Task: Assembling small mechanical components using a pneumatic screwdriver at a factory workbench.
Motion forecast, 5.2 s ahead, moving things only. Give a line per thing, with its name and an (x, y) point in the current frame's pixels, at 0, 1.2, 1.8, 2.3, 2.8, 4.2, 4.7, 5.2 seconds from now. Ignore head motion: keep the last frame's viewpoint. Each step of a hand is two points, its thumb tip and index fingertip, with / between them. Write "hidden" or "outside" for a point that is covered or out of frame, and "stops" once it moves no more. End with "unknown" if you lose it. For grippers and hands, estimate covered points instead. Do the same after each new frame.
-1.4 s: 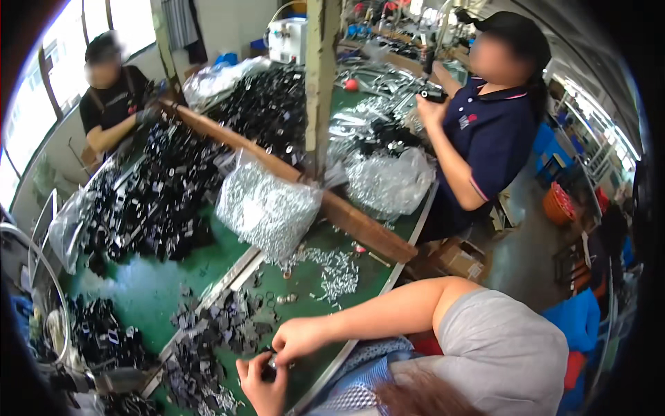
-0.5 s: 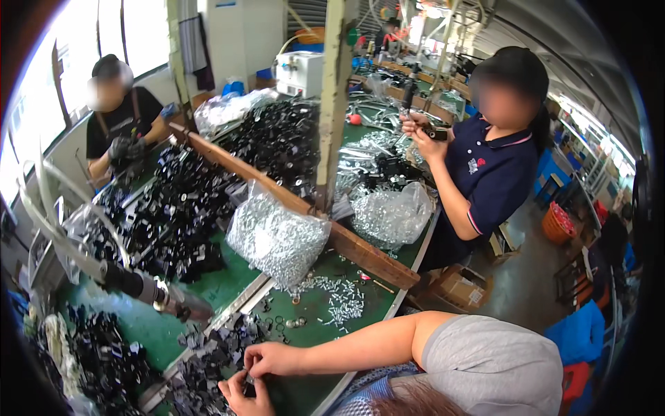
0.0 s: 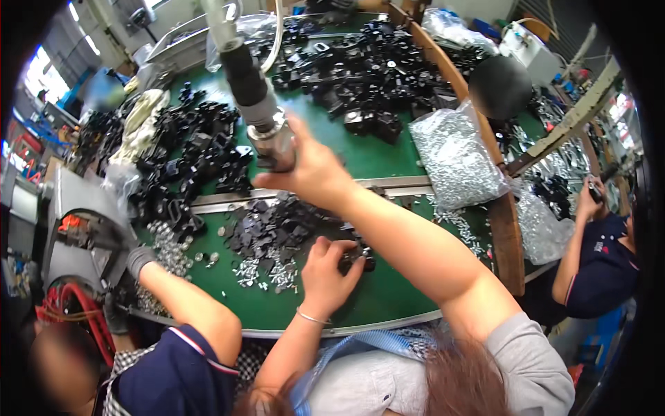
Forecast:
hanging pneumatic screwdriver: (260, 112) (406, 162) (396, 165) (410, 161) (410, 165) (420, 164) (418, 165) (422, 160)
right hand: (271, 175)/(299, 111) (357, 229)/(349, 192) (356, 226)/(358, 183) (360, 221)/(359, 178) (353, 228)/(355, 183) (361, 224)/(364, 177) (358, 225)/(360, 179) (361, 219)/(364, 176)

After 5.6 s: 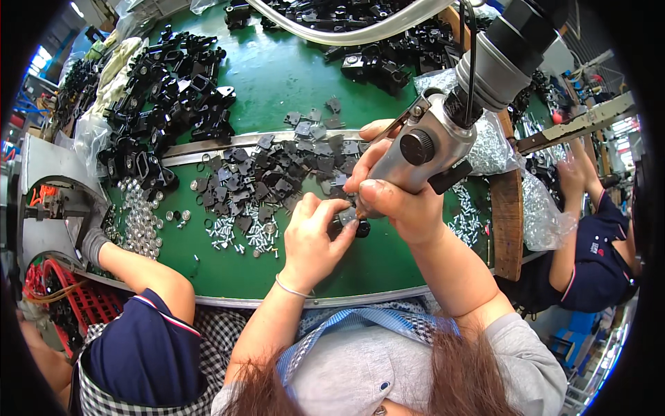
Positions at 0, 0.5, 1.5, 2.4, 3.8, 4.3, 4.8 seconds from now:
hanging pneumatic screwdriver: (455, 114) (428, 109) (497, 133) (416, 78) (297, 41) stops
black latch assembly: (350, 225) (351, 226) (338, 139) hidden hidden hidden hidden
black latch assembly: hidden hidden hidden (205, 62) (362, 251) stops
left hand: (353, 224)/(344, 207) (354, 224)/(345, 207) (347, 112)/(337, 110) (222, 81)/(216, 77) (332, 205)/(333, 191) (300, 219)/(297, 204) (304, 227)/(302, 209)
right hand: (362, 186)/(364, 128) (352, 192)/(348, 141) (420, 177)/(428, 125) (379, 140)/(425, 95) (420, 213)/(421, 203) (434, 216)/(436, 211) (440, 222)/(440, 220)

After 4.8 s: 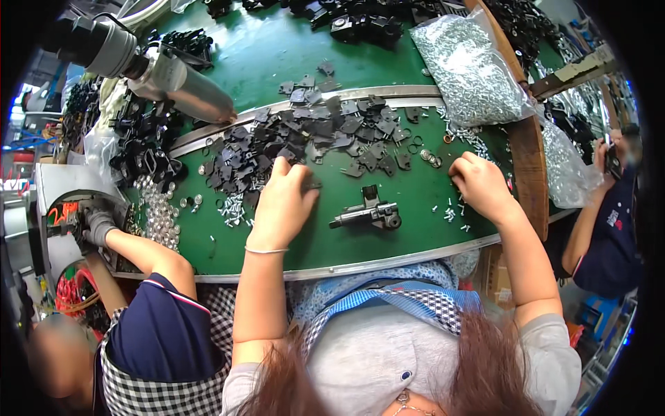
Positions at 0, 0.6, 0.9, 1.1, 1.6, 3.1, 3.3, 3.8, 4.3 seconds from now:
hanging pneumatic screwdriver: (146, 71) (146, 71) (146, 71) (146, 71) (146, 71) (387, 15) (383, 34) (379, 43) (394, 54)
black latch assembly: (369, 213) (378, 215) (375, 218) (373, 214) (332, 188) (348, 184) (347, 186) (348, 186) (350, 191)
small flat dark metal plate: (311, 183) (379, 210) (374, 212) (372, 210) (338, 184) (347, 176) (345, 178) (345, 178) (348, 183)
left hand: (311, 194)/(307, 176) (378, 221)/(374, 201) (373, 223)/(370, 202) (374, 219)/(372, 198) (348, 196)/(341, 178) (350, 185)/(340, 169) stops
right hand: (455, 176)/(456, 174) (417, 207)/(414, 204) (396, 211)/(390, 208) (387, 213)/(383, 209) (348, 185)/(349, 180) (309, 123)/(315, 62) (309, 133)/(316, 69) (314, 143)/(316, 85) (325, 153)/(319, 105)

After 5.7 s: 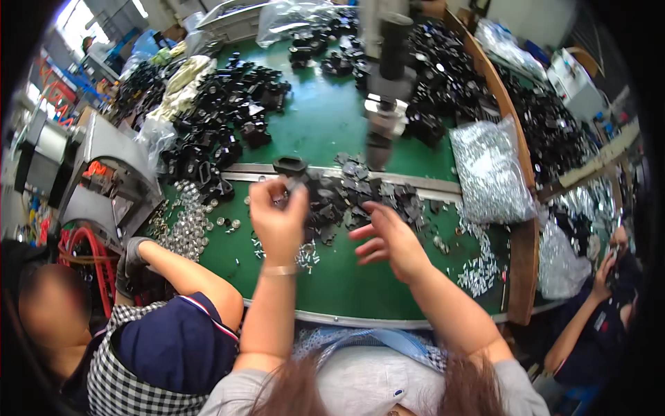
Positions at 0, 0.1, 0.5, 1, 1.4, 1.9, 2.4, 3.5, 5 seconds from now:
black latch assembly: (292, 182) (345, 229) (378, 259) (384, 264) (384, 264) (384, 264) (384, 264) (384, 267) (351, 243)
small flat dark metal plate: hidden hidden hidden hidden hidden hidden (329, 240) (385, 262) hidden
left hand: (305, 193)/(287, 182) (340, 245)/(324, 230) (359, 267)/(359, 242) (330, 246)/(322, 232) (332, 237)/(327, 231) (323, 252)/(319, 237) (326, 247)/(320, 231) (383, 272)/(383, 254) (364, 248)/(360, 236)
right hand: (371, 222)/(382, 197) (364, 227)/(366, 214) (382, 275)/(379, 270) (450, 250)/(454, 240) (471, 253)/(474, 246) (466, 263)/(465, 258) (471, 258)/(471, 255) (399, 268)/(395, 264) (359, 239)/(357, 234)

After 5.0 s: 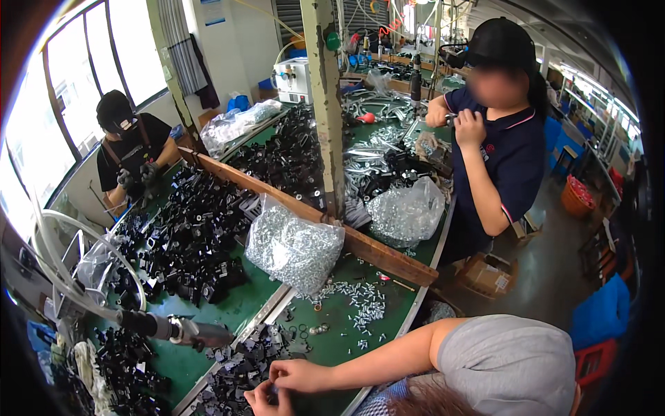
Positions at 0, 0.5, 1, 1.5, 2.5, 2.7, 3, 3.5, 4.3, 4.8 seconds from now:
hanging pneumatic screwdriver: (175, 330) (175, 330) (175, 330) (175, 330) (184, 386) (183, 383) (185, 383) (194, 373) (201, 318) (192, 284)
black latch assembly: (271, 393) (272, 396) (272, 393) (276, 389) (288, 386) (286, 384) (286, 384) (287, 385) (200, 319) hidden
left hand: (281, 387)/(273, 383) (281, 386)/(273, 384) (281, 385)/(272, 383) (283, 381)/(275, 380) (290, 382)/(277, 380) (288, 381)/(276, 379) (287, 381)/(275, 379) (288, 383)/(275, 380) (186, 313)/(186, 308) (161, 374)/(147, 376)
right hand: (276, 384)/(273, 381) (275, 383)/(272, 379) (276, 381)/(274, 373) (195, 383)/(174, 334) (235, 381)/(215, 354) (235, 380)/(215, 352) (236, 382)/(215, 354) (235, 384)/(216, 359) (259, 331)/(242, 302) (230, 302)/(222, 273)

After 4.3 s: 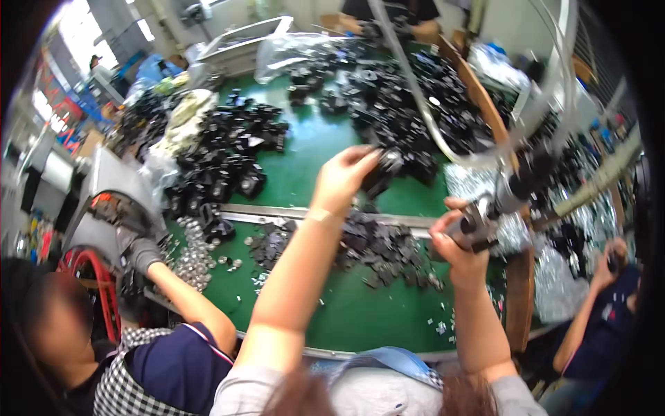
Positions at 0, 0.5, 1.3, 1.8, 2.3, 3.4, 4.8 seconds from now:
hanging pneumatic screwdriver: (499, 203) (473, 158) (253, 181) stops
left hand: (376, 155)/(373, 151) (266, 170)/(250, 159) (376, 328)/(363, 299) (386, 312)/(383, 289) (380, 316)/(388, 300) (331, 304)/(332, 284) (330, 297)/(334, 282)
right hand: (431, 240)/(445, 204) (427, 190)/(443, 163) (383, 288)/(369, 280) (395, 296)/(383, 297) (438, 300)/(436, 289) (453, 292)/(459, 288) (458, 297)/(461, 293)

